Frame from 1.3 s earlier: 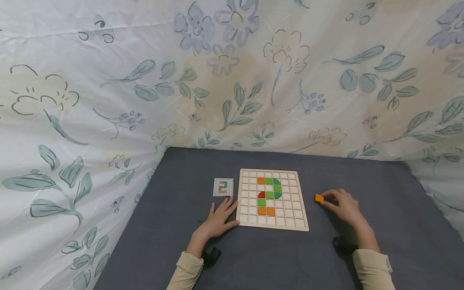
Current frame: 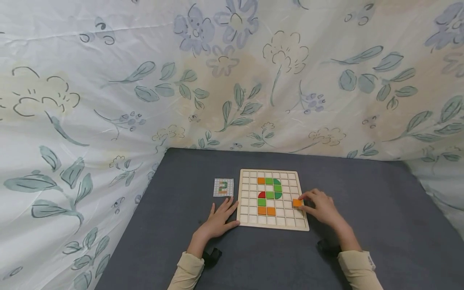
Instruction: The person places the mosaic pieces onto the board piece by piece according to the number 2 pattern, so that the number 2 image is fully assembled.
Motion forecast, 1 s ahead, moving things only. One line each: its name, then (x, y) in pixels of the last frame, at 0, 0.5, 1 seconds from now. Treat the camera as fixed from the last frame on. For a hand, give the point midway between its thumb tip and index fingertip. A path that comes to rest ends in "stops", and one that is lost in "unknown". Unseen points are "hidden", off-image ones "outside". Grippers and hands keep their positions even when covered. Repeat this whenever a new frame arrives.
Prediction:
orange square mosaic piece: (297, 203) (288, 207) (282, 210)
right hand: (302, 205) (292, 209) (286, 212)

